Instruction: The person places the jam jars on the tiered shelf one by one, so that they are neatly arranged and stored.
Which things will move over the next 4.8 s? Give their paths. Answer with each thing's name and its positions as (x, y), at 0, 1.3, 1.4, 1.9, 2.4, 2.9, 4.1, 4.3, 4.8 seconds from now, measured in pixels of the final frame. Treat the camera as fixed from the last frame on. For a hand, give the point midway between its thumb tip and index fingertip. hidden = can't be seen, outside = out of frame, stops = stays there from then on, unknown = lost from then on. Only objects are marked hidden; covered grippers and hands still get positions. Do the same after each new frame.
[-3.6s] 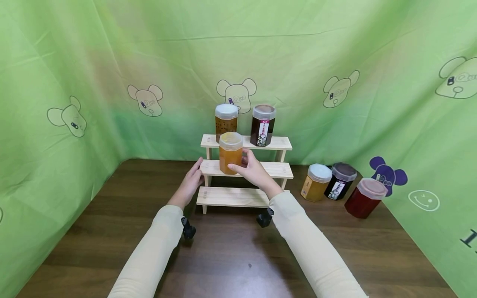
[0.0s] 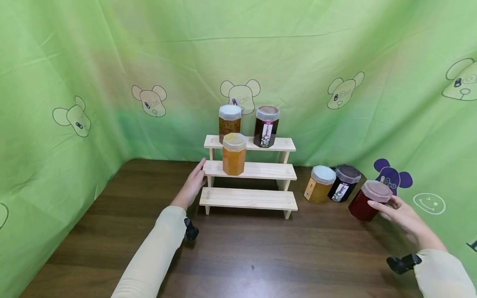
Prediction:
red jam jar with pinkish lid: (370, 200) (370, 201) (371, 201) (373, 194) (373, 181) (353, 173) (292, 162) (285, 162) (274, 160)
right hand: (389, 200) (380, 201) (382, 200) (386, 194) (385, 181) (365, 172) (305, 162) (297, 161) (287, 159)

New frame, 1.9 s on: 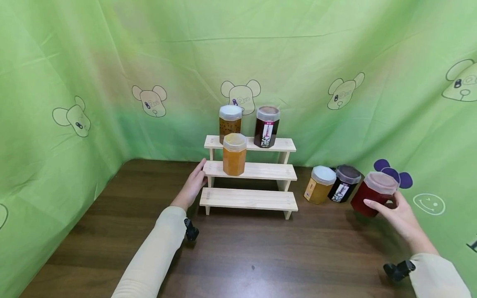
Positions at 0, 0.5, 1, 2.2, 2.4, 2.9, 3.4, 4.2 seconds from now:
red jam jar with pinkish lid: (373, 195) (374, 181) (353, 173) (292, 163) (285, 162) (274, 161) (271, 158) (269, 157)
right hand: (386, 195) (385, 182) (365, 173) (305, 162) (298, 161) (287, 160) (286, 158) (284, 157)

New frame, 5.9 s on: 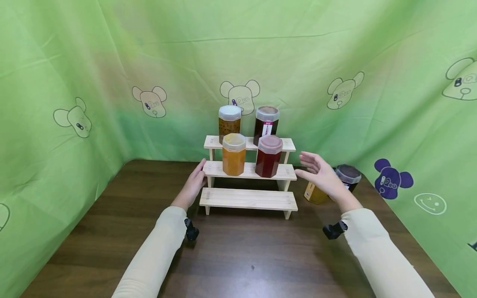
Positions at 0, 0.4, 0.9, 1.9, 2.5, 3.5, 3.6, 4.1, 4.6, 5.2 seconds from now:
yellow jam jar with pale blue lid: (317, 189) (317, 189) (317, 189) (318, 184) (318, 185) (323, 180) (324, 179) (318, 182) (299, 185) (269, 185)
right hand: (311, 161) (332, 161) (335, 164) (325, 187) (326, 186) (334, 181) (334, 180) (327, 182) (306, 186) (278, 188)

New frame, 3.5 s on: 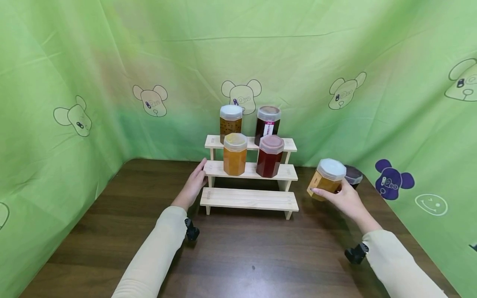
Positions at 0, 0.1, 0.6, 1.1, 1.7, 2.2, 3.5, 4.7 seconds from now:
yellow jam jar with pale blue lid: (326, 180) (327, 180) (320, 182) (301, 185) (271, 185) (251, 185) (233, 186) (233, 184)
right hand: (335, 181) (335, 181) (328, 182) (308, 186) (279, 188) (260, 186) (243, 188) (246, 188)

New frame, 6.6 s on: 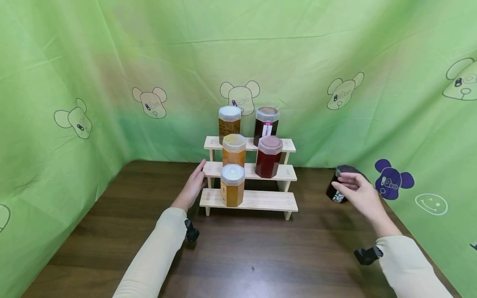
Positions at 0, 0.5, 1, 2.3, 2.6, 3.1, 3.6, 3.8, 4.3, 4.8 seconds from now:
black jam jar with white label: (341, 184) (341, 184) (341, 184) (344, 184) (344, 186) (341, 189) (341, 188) (338, 187) (321, 188) (300, 188)
right hand: (350, 179) (367, 182) (359, 189) (351, 187) (351, 189) (348, 194) (350, 189) (347, 187) (330, 186) (308, 187)

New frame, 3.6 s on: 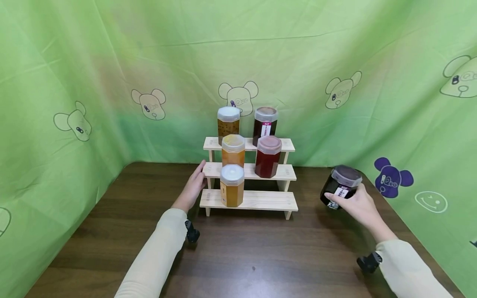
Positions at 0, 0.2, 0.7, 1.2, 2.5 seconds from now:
black jam jar with white label: (341, 187) (338, 186) (320, 187) (299, 187) (270, 189)
right hand: (350, 188) (347, 186) (329, 185) (308, 186) (280, 189)

